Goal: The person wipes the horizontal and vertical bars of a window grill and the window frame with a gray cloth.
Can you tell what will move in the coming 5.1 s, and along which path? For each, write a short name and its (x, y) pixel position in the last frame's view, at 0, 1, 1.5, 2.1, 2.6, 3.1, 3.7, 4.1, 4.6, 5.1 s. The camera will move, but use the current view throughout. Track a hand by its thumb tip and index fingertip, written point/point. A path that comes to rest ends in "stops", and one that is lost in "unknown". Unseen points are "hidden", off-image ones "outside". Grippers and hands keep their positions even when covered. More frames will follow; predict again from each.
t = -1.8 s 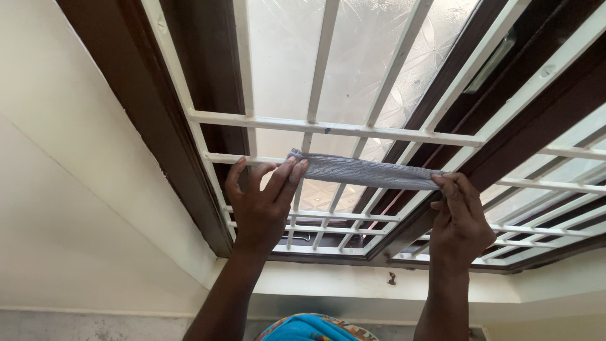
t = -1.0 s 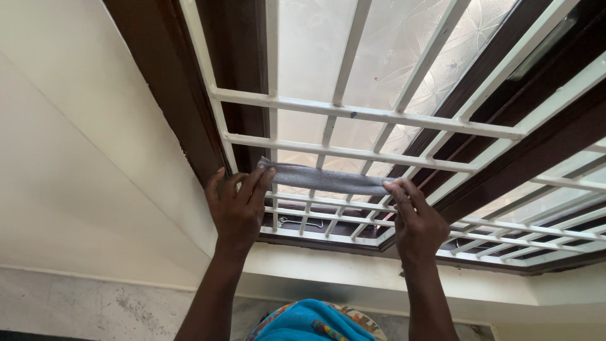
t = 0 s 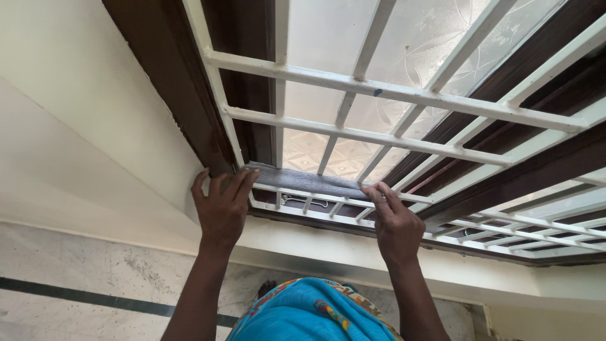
gray cleaning cloth: (309, 183) (322, 190) (321, 194) (355, 198) (358, 208) (358, 208) (361, 208) (362, 208) (325, 195) (347, 198)
left hand: (240, 188)/(253, 170) (257, 193)/(266, 175) (263, 206)/(272, 179) (324, 225)/(327, 195) outside/(339, 322) outside/(328, 315) (343, 246)/(330, 221) (321, 219)/(328, 205) (276, 203)/(280, 184) (287, 201)/(299, 185)
right hand: (376, 204)/(367, 186) (391, 209)/(382, 191) (391, 214)/(381, 199) (419, 214)/(413, 193) (417, 214)/(411, 194) (416, 212)/(410, 194) (414, 213)/(409, 195) (417, 215)/(410, 194) (393, 212)/(386, 195) (412, 221)/(406, 199)

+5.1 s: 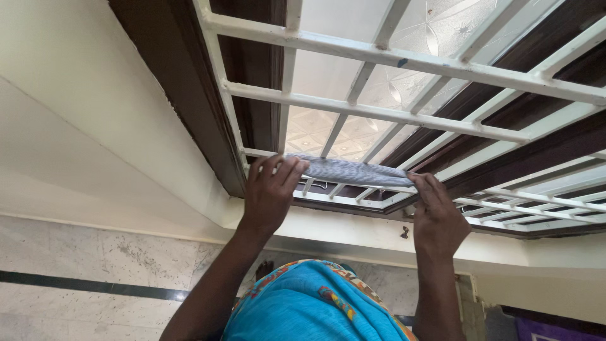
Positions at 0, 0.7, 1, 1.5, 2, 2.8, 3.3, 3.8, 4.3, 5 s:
gray cleaning cloth: (350, 172) (308, 168) (353, 175) (339, 182) (306, 184) (326, 186) (322, 186) (345, 190) (351, 190) (318, 166)
left hand: (287, 177)/(301, 160) (245, 172)/(254, 153) (293, 178)/(306, 159) (290, 186)/(297, 169) (251, 187)/(258, 172) (273, 189)/(281, 174) (266, 189)/(273, 175) (292, 196)/(303, 180) (303, 193)/(309, 178) (262, 172)/(268, 154)
right hand: (417, 195)/(411, 172) (378, 189)/(367, 170) (424, 196)/(417, 175) (401, 206)/(392, 186) (365, 202)/(356, 189) (385, 201)/(378, 186) (378, 199)/(371, 185) (403, 202)/(401, 189) (414, 211)/(410, 192) (388, 179)/(384, 165)

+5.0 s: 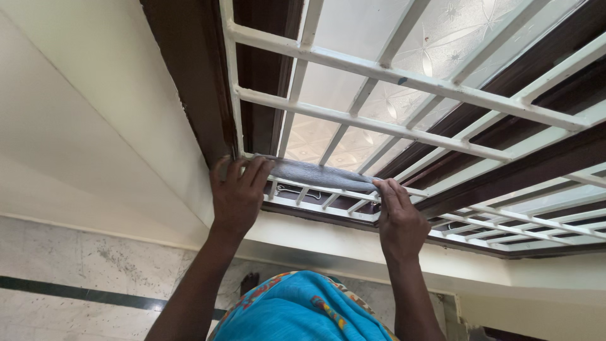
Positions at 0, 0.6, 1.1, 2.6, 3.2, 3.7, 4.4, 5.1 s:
gray cleaning cloth: (318, 176) (360, 184) (313, 176) (405, 252) (386, 239) (396, 231) (444, 232) (493, 219)
left hand: (264, 179)/(270, 161) (301, 185)/(311, 168) (251, 178)/(261, 161) (405, 261)/(404, 228) (396, 248)/(390, 231) (389, 231)/(387, 225) (418, 227)/(420, 220) (491, 209)/(481, 199)
right hand: (384, 192)/(381, 178) (419, 202)/(421, 187) (376, 196)/(374, 181) (417, 236)/(412, 222) (397, 240)/(398, 230) (396, 235)/(419, 211) (464, 243)/(470, 244) (533, 214)/(545, 215)

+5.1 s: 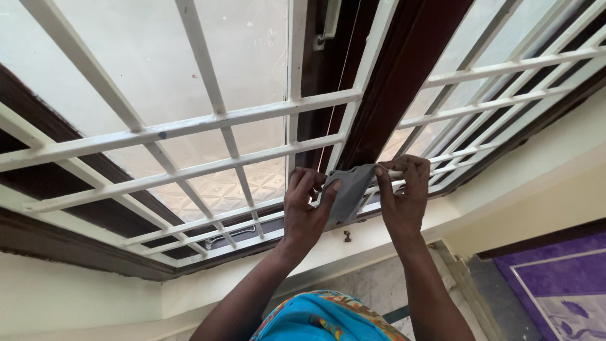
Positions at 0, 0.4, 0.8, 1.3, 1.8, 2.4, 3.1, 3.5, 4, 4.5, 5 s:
gray cleaning cloth: (348, 191) (363, 194) (351, 235) (345, 201) (367, 202) (354, 188) (334, 177) (326, 197) (366, 95) (329, 189) (359, 114)
left hand: (339, 185)/(328, 180) (335, 185)/(333, 184) (350, 222)/(345, 214) (298, 182)/(295, 177) (289, 191)/(310, 184) (357, 172)/(373, 158) (365, 179)/(368, 150) (342, 200)/(350, 180) (406, 101)/(435, 53) (352, 190)/(357, 169) (380, 129)/(399, 91)
right hand: (379, 168)/(387, 163) (391, 173)/(391, 159) (353, 203)/(365, 160) (392, 222)/(389, 209) (433, 218)/(424, 216) (351, 208)/(357, 205) (326, 218)/(338, 196) (320, 226)/(327, 211) (336, 167)/(354, 158) (325, 218)/(331, 211) (340, 180)/(350, 169)

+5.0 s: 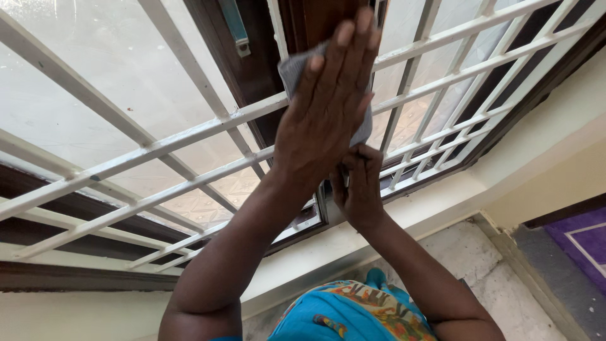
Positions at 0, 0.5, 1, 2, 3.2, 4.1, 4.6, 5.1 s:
gray cleaning cloth: (333, 95) (337, 177) (328, 82) (319, 97) (326, 168) (326, 143) (330, 200) (317, 131)
left hand: (358, 108)/(361, 63) (348, 175)/(358, 150) (372, 93)/(363, 51) (373, 101)/(348, 58) (356, 165)/(353, 138) (356, 151)/(348, 115) (339, 197)/(350, 180) (354, 136)/(332, 89)
right hand: (334, 167)/(339, 155) (331, 211)/(336, 201) (327, 168)/(338, 155) (325, 176)/(337, 161) (323, 207)/(326, 199) (328, 193)/(337, 181) (331, 226)/(335, 214) (320, 191)/(327, 177)

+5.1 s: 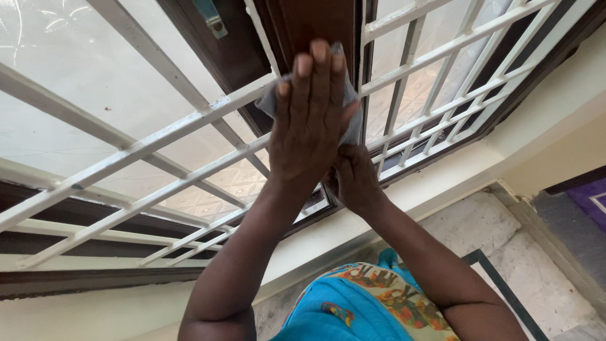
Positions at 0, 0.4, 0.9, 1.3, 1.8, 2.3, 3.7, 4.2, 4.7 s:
gray cleaning cloth: (317, 102) (336, 181) (311, 76) (328, 170) (334, 122) (327, 151) (332, 173) (315, 103) (329, 163)
left hand: (357, 104)/(329, 50) (344, 182)/(354, 164) (340, 97)/(315, 51) (350, 166)/(345, 147) (356, 129)/(350, 96) (352, 152)/(348, 130) (351, 171)/(354, 152) (344, 112)/(322, 73) (349, 162)/(347, 140)
right hand: (325, 168)/(331, 153) (341, 211)/(341, 198) (327, 157)/(333, 141) (335, 202)/(335, 195) (328, 175)/(333, 151) (332, 195)/(329, 183) (333, 204)/(329, 192) (328, 168)/(332, 161) (332, 196)/(325, 183)

